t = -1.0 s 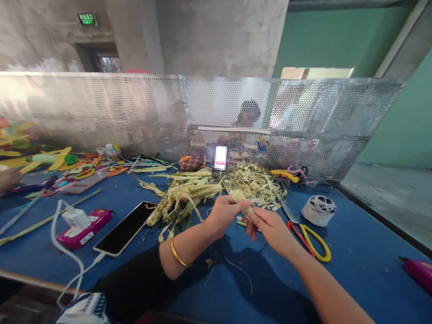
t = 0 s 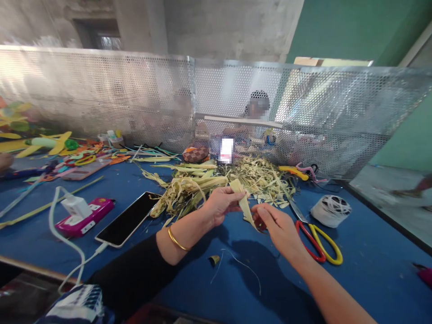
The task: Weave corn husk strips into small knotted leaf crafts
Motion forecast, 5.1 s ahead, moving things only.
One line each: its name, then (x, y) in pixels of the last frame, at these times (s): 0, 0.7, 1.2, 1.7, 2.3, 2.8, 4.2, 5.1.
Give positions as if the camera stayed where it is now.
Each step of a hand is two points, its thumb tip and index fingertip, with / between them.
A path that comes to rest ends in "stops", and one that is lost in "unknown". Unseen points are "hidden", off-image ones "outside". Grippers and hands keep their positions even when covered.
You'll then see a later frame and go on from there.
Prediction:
wide pale corn husk strip: (243, 201) (249, 208) (237, 202) (227, 196) (206, 172) hidden (256, 208) (259, 214)
left hand: (249, 194)/(247, 195) (256, 200)/(253, 205) (236, 191)/(236, 195) (224, 182)/(223, 187) (199, 169)/(199, 171) unknown
right hand: (256, 209)/(251, 215) (255, 206)/(258, 213) (258, 212)/(258, 218) (264, 209)/(264, 218) (297, 205)/(301, 212) (278, 200)/(282, 206) (266, 187)/(264, 194) (266, 188)/(266, 191)

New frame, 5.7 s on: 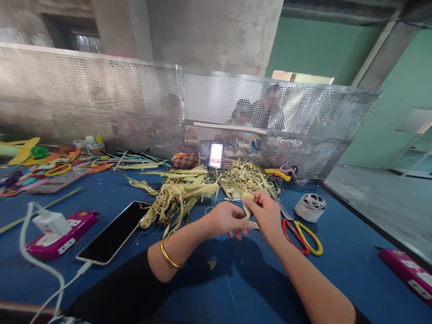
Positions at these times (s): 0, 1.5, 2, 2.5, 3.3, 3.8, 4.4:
wide pale corn husk strip: (247, 205) (243, 225) (244, 227) (239, 221) (227, 211) (238, 205) (234, 206)
left hand: (257, 224)/(248, 229) (245, 206)/(242, 206) (242, 204)/(242, 208) (243, 198)/(240, 204) (227, 191)/(225, 196) (230, 190)/(235, 207) (237, 200)/(241, 205)
right hand: (244, 198)/(248, 200) (242, 202)/(245, 206) (242, 203)/(246, 209) (244, 201)/(247, 206) (250, 200)/(250, 206) (258, 191)/(256, 196) (255, 194)/(254, 198)

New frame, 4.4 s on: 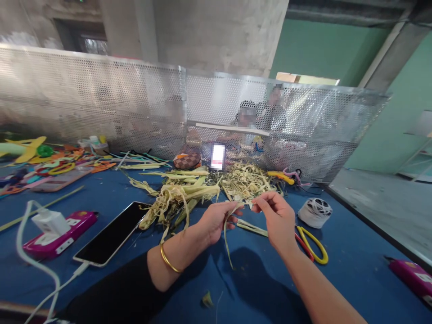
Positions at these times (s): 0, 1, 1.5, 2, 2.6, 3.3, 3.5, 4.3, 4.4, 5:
wide pale corn husk strip: (234, 210) (268, 248) (253, 220) (242, 198) (242, 208) (234, 207) (233, 205) (237, 198) (237, 199) (273, 194)
left hand: (238, 203)/(242, 208) (220, 194)/(223, 196) (225, 192)/(227, 195) (242, 202)/(241, 195) (241, 196)/(234, 208) (237, 196)/(235, 202) (235, 195)/(235, 203) (230, 192)/(232, 200) (229, 191)/(230, 199) (226, 191)/(232, 198)
right hand: (257, 198)/(256, 202) (294, 255)/(301, 259) unknown

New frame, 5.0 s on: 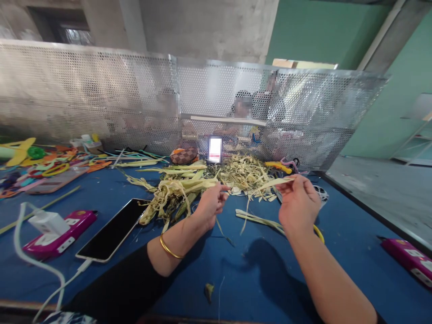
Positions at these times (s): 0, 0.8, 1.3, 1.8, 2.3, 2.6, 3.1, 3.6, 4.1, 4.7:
wide pale corn husk strip: (270, 184) (249, 198) (251, 203) (242, 202) (241, 198) (241, 198) (247, 195) (259, 180) (256, 185) (266, 177)
left hand: (224, 184)/(231, 190) (245, 209)/(247, 225) (250, 206)/(253, 220) (252, 204)/(251, 211) (249, 200)/(254, 210) (247, 201)/(253, 211) (246, 200)/(245, 214) (253, 185)/(252, 199) (240, 188)/(237, 200) (236, 182)/(236, 193)
right hand: (294, 175)/(289, 180) (254, 189)/(251, 185) (256, 188)/(255, 191) (246, 194)/(246, 193) (244, 195)/(241, 195) (243, 195)/(240, 193) (253, 191)/(252, 196) (271, 170)/(269, 177) (278, 171)/(280, 179) (297, 169)/(297, 176)

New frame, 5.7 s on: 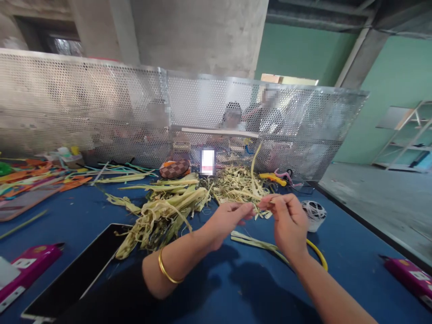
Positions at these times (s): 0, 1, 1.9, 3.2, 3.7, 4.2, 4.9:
wide pale corn husk strip: (255, 189) (238, 208) (243, 190) (230, 195) hidden hidden hidden
bundle of narrow corn husk strips: (260, 244) (260, 244) (260, 244) (288, 243) (234, 211) (229, 207) (242, 226)
left hand: (251, 202)/(257, 211) (243, 202)/(245, 206) (239, 205)/(242, 212) (229, 206)/(230, 208) (232, 209)/(241, 213) (233, 209)/(235, 205) (245, 221)/(248, 223)
right hand: (277, 199)/(273, 205) (241, 214)/(242, 226) (247, 211)/(246, 215) (243, 229)/(241, 231) (238, 234)/(228, 232) (235, 235)/(223, 236) (241, 215)/(249, 226)

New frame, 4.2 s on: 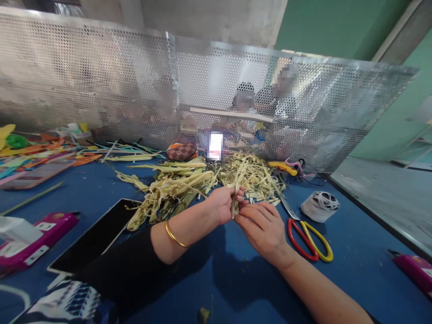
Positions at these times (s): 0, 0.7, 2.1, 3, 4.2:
bundle of narrow corn husk strips: (237, 191) (251, 210) (275, 196) (284, 197) (276, 194)
left hand: (239, 194)/(243, 190) (251, 206)/(255, 208) (258, 199)/(257, 212) (261, 205)/(262, 217) (265, 203)/(267, 209)
right hand: (241, 218)/(229, 218) (249, 199)/(256, 211) (276, 187)/(273, 192) (290, 181)/(292, 187) (265, 191)/(267, 200)

